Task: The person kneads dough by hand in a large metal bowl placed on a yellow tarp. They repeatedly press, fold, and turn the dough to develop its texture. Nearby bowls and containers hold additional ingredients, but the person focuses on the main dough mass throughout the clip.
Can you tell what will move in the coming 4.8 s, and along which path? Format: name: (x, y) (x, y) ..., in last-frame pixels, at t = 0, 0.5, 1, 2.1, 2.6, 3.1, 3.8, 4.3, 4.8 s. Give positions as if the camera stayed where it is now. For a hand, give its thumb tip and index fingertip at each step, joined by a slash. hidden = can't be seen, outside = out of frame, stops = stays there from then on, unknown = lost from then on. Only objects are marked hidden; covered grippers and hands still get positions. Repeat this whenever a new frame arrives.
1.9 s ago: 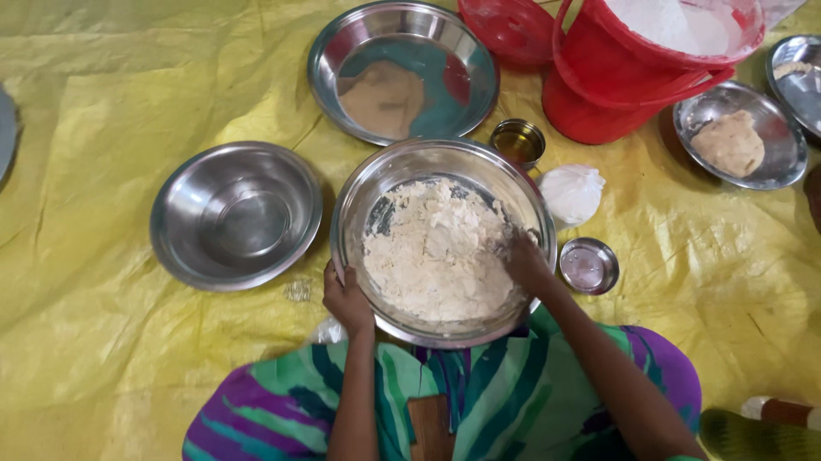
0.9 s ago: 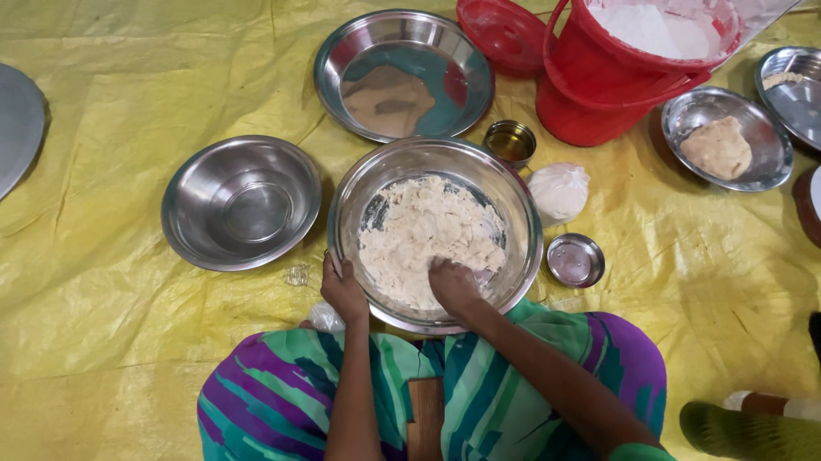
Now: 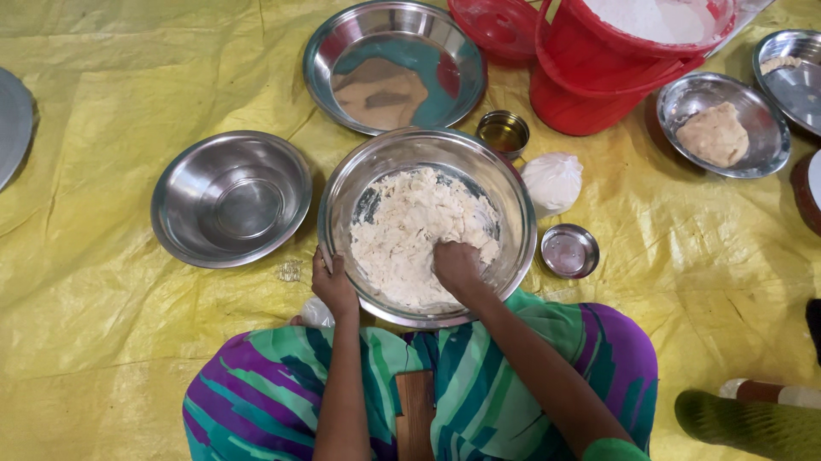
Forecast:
right hand: (443, 257)/(444, 256) (476, 246)/(484, 232) (468, 243)/(465, 231) (433, 260)/(433, 258) (408, 280)/(402, 247) (406, 276)/(404, 258) (452, 228)/(467, 198) (433, 221)/(453, 192) (450, 223)/(457, 210)

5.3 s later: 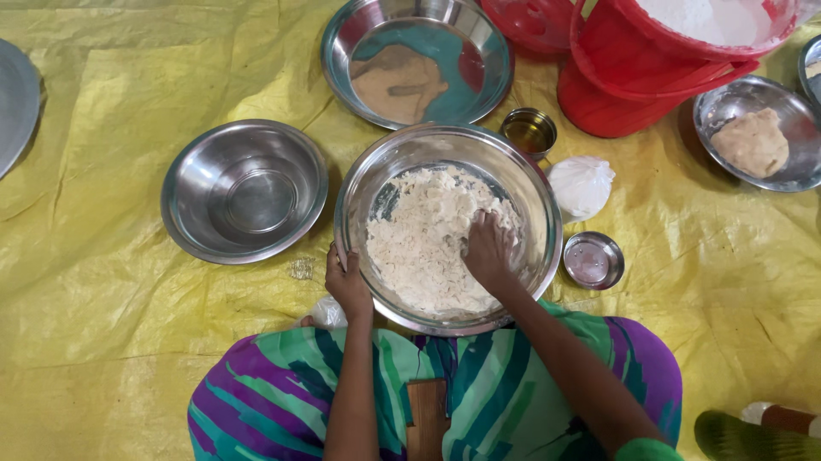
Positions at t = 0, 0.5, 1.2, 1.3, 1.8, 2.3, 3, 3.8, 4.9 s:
right hand: (467, 248)/(476, 219) (508, 222)/(503, 187) (449, 232)/(461, 183) (443, 236)/(448, 176) (442, 210)/(448, 195) (432, 218)/(426, 188) (460, 211)/(471, 182) (474, 277)/(461, 218) (460, 261)/(446, 215)

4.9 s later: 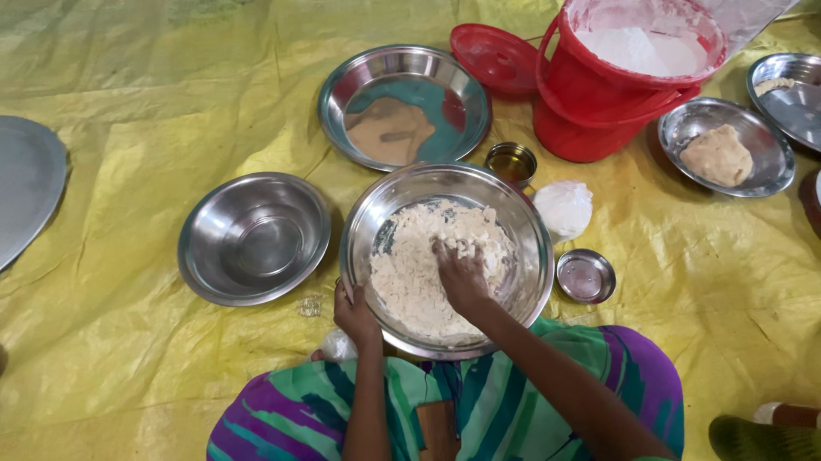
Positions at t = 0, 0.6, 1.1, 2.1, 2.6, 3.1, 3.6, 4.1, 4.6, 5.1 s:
right hand: (452, 284)/(436, 241) (432, 291)/(436, 252) (424, 242)/(446, 232) (464, 323)/(444, 289) (446, 265)/(430, 240) (450, 236)/(443, 207) (455, 318)/(444, 290) (430, 288)/(430, 253) (428, 241)/(451, 214) (457, 294)/(438, 281)

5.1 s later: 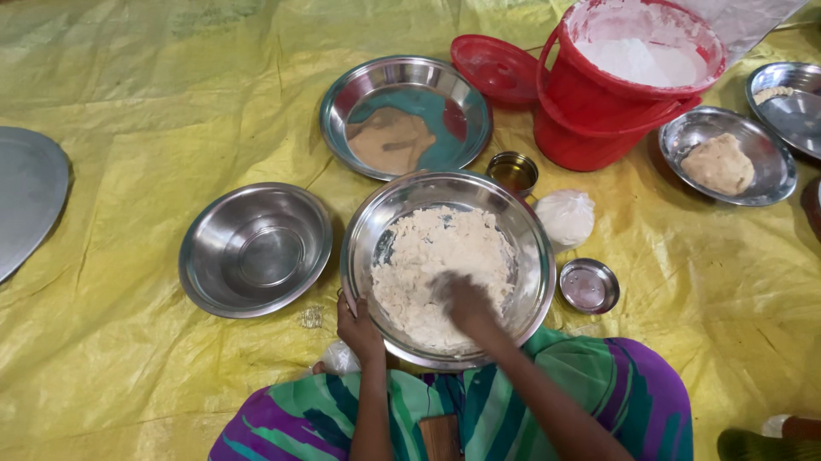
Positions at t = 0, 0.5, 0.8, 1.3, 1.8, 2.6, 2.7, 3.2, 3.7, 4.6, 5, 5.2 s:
shaggy dough mass: (440, 275) (445, 281) (437, 290) (432, 293) (432, 297) (446, 294) (448, 294) (439, 304) (442, 296) stops
left hand: (362, 296)/(349, 284) (366, 296)/(353, 283) (366, 297)/(352, 286) (360, 296)/(346, 292) (224, 335)/(192, 299) (370, 290)/(354, 277) stops
right hand: (455, 300)/(436, 288) (466, 226)/(462, 203) (395, 247)/(385, 237) (438, 322)/(436, 266) (450, 308)/(444, 265) (479, 267)/(490, 235) (482, 262)/(490, 234) (460, 295)/(465, 261) (479, 265)/(489, 244) (459, 265)/(460, 242) (448, 263)/(437, 242) (452, 279)/(433, 261)

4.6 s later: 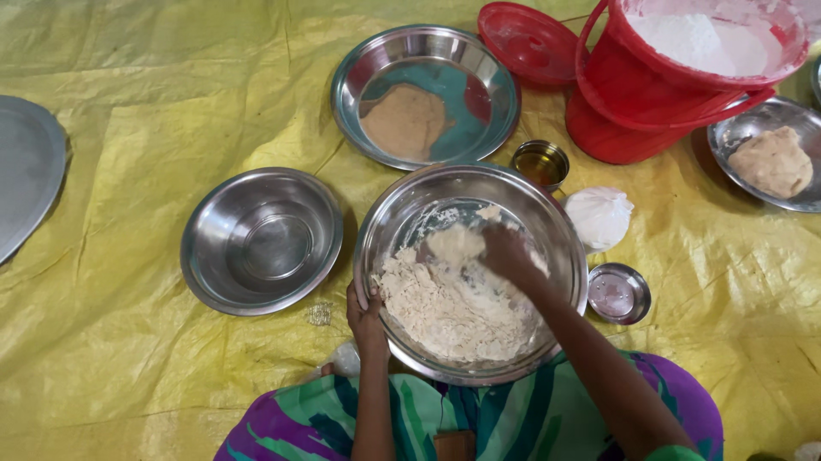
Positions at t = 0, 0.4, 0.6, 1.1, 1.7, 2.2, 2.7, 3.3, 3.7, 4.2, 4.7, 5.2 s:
shaggy dough mass: (455, 297) (454, 293) (452, 293) (453, 287) (446, 281) (443, 280) (472, 277) (458, 276) (456, 277) (456, 268) (454, 266) (474, 267)
left hand: (377, 290)/(365, 274) (375, 286)/(363, 272) (374, 287)/(362, 272) (376, 290)/(366, 278) (377, 286)/(364, 273) (379, 289)/(366, 275) (366, 284)/(364, 269) (364, 288)/(364, 275) (357, 280)/(332, 272) (644, 286)/(642, 252) (347, 293)/(294, 277) (270, 274)/(274, 272)
right hand: (476, 259)/(478, 234) (464, 257)/(452, 233) (468, 274)/(447, 253) (519, 304)/(516, 294) (454, 326)/(451, 285) (463, 294)/(456, 266) (388, 279)/(389, 259) (474, 330)/(457, 291) (485, 304)/(473, 262) (453, 312)/(438, 271) (502, 281)/(499, 267) (460, 320)/(455, 310)

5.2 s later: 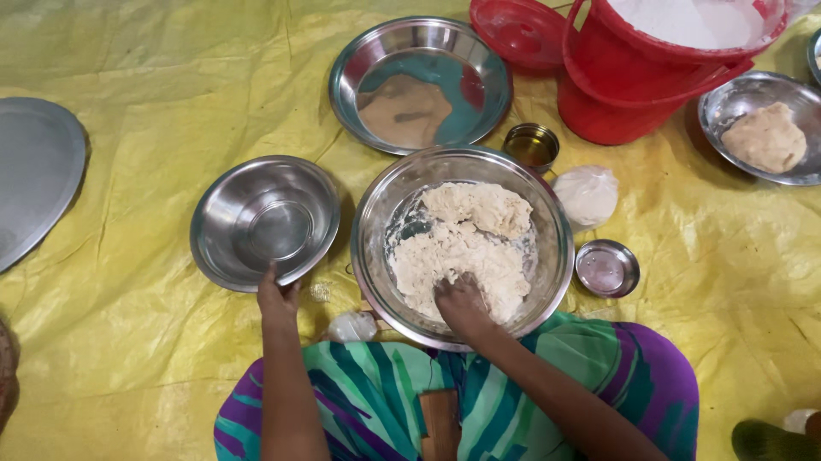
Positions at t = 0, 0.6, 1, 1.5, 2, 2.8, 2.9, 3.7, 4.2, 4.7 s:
steel water bowl: (266, 223) (268, 210) (337, 218) (374, 217) (373, 219) (331, 221) (330, 222) (338, 221) (351, 218) (355, 223)
shaggy dough mass: (460, 250) (459, 244) (476, 243) (494, 248) (495, 250) (470, 247) (469, 248) (481, 246) (489, 248) (489, 248)
left hand: (271, 260)/(275, 259) (274, 275)/(268, 273) (319, 290)/(311, 282) (352, 284)/(347, 276) (353, 287)/(348, 280) (319, 293)/(311, 283) (318, 294)/(310, 284) (322, 291)/(316, 282) (333, 293)/(330, 286) (333, 298)/(326, 287)
right hand: (446, 300)/(442, 291) (458, 280)/(454, 268) (462, 271)/(462, 257) (452, 267)/(444, 259) (457, 262)/(441, 266) (467, 254)/(471, 251) (467, 258)/(475, 253) (448, 277)/(455, 268) (451, 270)/(441, 265) (439, 287)/(433, 283)

